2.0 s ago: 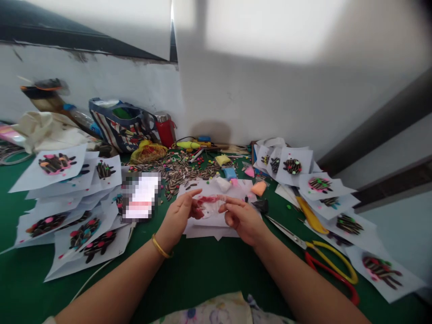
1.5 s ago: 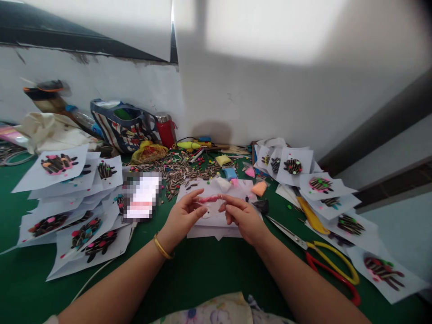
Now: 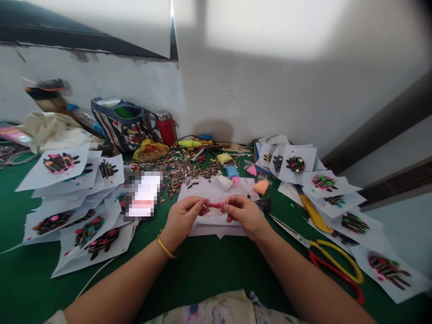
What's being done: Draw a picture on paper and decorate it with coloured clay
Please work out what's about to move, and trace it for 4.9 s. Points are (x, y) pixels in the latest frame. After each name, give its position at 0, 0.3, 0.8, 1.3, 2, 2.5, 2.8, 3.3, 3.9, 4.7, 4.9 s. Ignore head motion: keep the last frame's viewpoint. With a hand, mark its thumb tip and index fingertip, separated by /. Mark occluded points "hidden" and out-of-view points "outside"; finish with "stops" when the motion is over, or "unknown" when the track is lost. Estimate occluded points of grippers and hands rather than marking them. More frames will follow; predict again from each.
red-magenta clay piece: (214, 205) (214, 207) (212, 210) (214, 203) (231, 219) (235, 213) stops
light pink clay piece: (236, 180) (236, 180) (236, 180) (236, 180) (236, 180) (236, 180) (236, 180) (237, 181) (202, 208) (205, 206) (205, 205)
clear plastic wrapper: (216, 212) (217, 212) (219, 210) (212, 210) (215, 206) (258, 187) (261, 188) (266, 190) (273, 192) stops
clear plastic wrapper: hidden hidden hidden hidden hidden hidden hidden (241, 182) (218, 208) stops
left hand: (205, 201)/(209, 203) (206, 203)/(207, 205) (206, 203)/(205, 205) (201, 199)/(200, 197) (207, 203)/(205, 198) (204, 200)/(204, 196) (200, 198)/(201, 195) (206, 203)/(208, 200) (212, 210)/(211, 207) (209, 202)/(208, 203) (209, 201)/(208, 201)
right hand: (222, 206)/(223, 207) (221, 207)/(223, 207) (218, 213)/(215, 206) (222, 206)/(224, 205) (226, 206)/(224, 194) (269, 185)/(265, 189) (275, 183)/(277, 168) (245, 186)/(243, 184) (220, 212)/(217, 205) (224, 205)/(221, 207) (222, 206)/(225, 212)

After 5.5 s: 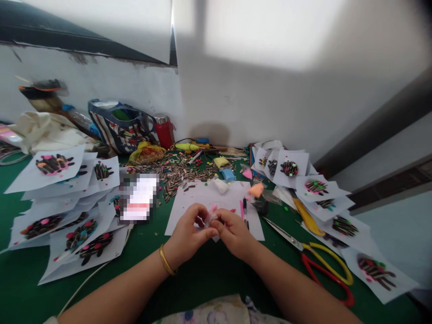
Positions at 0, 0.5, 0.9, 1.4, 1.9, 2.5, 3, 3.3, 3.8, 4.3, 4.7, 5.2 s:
light pink clay piece: (215, 209) (215, 209) (215, 209) (215, 209) (215, 209) (218, 213) (218, 214) (222, 220) (217, 209) stops
clear plastic wrapper: (211, 222) (211, 219) (211, 220) (209, 222) (199, 212) (202, 216) (202, 218) (206, 221) (204, 216) stops
left hand: (217, 229)/(209, 219) (211, 218)/(211, 217) (208, 220)/(208, 221) (212, 225)/(206, 224) (203, 209)/(200, 207) (209, 215)/(207, 211) (209, 215)/(204, 217) (212, 218)/(205, 221) (209, 214)/(208, 206) (211, 219)/(209, 212) (209, 217)/(212, 214) (210, 216)/(213, 208)
right hand: (212, 222)/(210, 228) (215, 218)/(215, 226) (214, 223)/(218, 229) (215, 224)/(214, 231) (214, 223)/(223, 191) (215, 221)/(213, 203) (213, 224)/(211, 207) (211, 221)/(213, 225) (219, 211)/(218, 203) (217, 213)/(216, 212) (217, 215)/(212, 214) (219, 210)/(217, 208)

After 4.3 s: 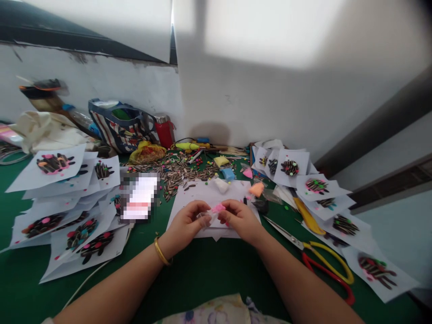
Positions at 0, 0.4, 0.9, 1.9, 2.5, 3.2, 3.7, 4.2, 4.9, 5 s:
left hand: (211, 218)/(210, 211) (209, 216)/(212, 213) (210, 215)/(213, 207) (207, 210)/(206, 213) (207, 209)/(205, 214) (206, 206)/(205, 208) (203, 205)/(203, 209) (214, 218)/(211, 213) stops
right hand: (218, 212)/(217, 211) (217, 214)/(213, 213) (220, 209)/(217, 207) (213, 220)/(215, 212) (217, 212)/(215, 211) (216, 215)/(215, 198) (212, 217)/(212, 201) (218, 212)/(215, 196) (215, 214)/(211, 206) (215, 214)/(212, 210)

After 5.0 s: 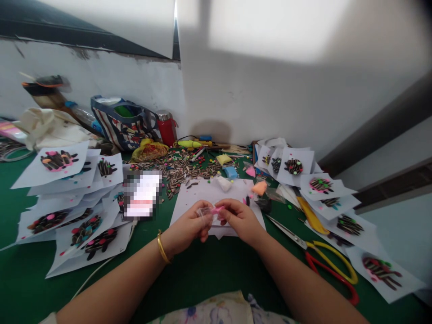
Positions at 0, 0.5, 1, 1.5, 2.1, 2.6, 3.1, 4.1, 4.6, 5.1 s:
red-magenta clay piece: hidden hidden hidden (233, 214) (235, 207) (220, 213) (212, 217) hidden hidden hidden
light pink clay piece: (217, 210) (216, 210) (219, 209) (254, 189) stops
clear plastic wrapper: (205, 212) (204, 213) (207, 213) (245, 190) (243, 188) stops
left hand: (215, 215)/(213, 212) (209, 205)/(206, 211) (208, 205)/(207, 206) (200, 198)/(199, 193) (211, 226)/(215, 202) (214, 215)/(216, 209) (223, 218)/(223, 213) (229, 211)/(234, 199) (206, 191)/(211, 187) (203, 198)/(208, 196)
right hand: (219, 212)/(216, 208) (216, 217)/(215, 204) (220, 208)/(218, 204) (261, 187)/(260, 176) (239, 207)/(238, 207) (220, 220)/(218, 215) (214, 224)/(215, 220) unknown

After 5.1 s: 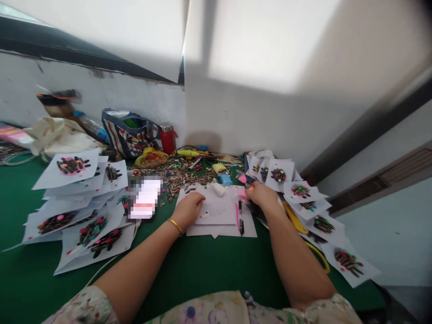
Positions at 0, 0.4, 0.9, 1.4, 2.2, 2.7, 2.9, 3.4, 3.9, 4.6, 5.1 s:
orange clay in plastic wrap: (249, 190) (251, 191) (244, 184) (218, 200) (217, 207) (218, 210) (219, 208) (217, 212) stops
left hand: (201, 202)/(205, 200) (200, 199)/(201, 197) (203, 197)/(208, 196) (212, 197)/(213, 206) (215, 208)/(213, 212) (215, 210)/(213, 214) (214, 210)/(211, 212) (215, 215)/(215, 211) (217, 218)/(220, 208) (211, 209)/(211, 203) (213, 212)/(213, 209)
right hand: (248, 190)/(253, 189) (252, 192)/(256, 192) (245, 189)/(245, 180) (217, 207)/(216, 190) (218, 214)/(214, 209) (216, 218)/(219, 217) (218, 213)/(222, 220) (215, 218)/(217, 214) (217, 216)/(217, 217) (213, 220)/(215, 205) (210, 222)/(213, 215)

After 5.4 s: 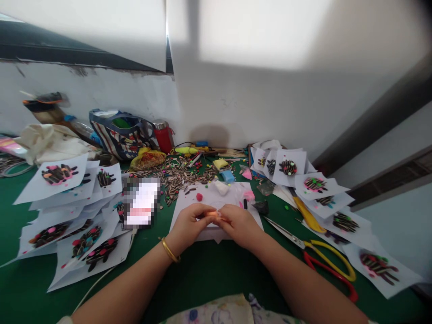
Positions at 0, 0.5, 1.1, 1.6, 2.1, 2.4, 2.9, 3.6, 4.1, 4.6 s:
left hand: (216, 217)/(216, 213) (210, 209)/(211, 204) (217, 219)/(218, 218) (215, 214)/(213, 213) (216, 217)/(214, 216) (212, 213)/(213, 210) (215, 217)/(214, 213) (212, 213)/(213, 206) (216, 217)/(212, 218) (214, 215)/(217, 210)

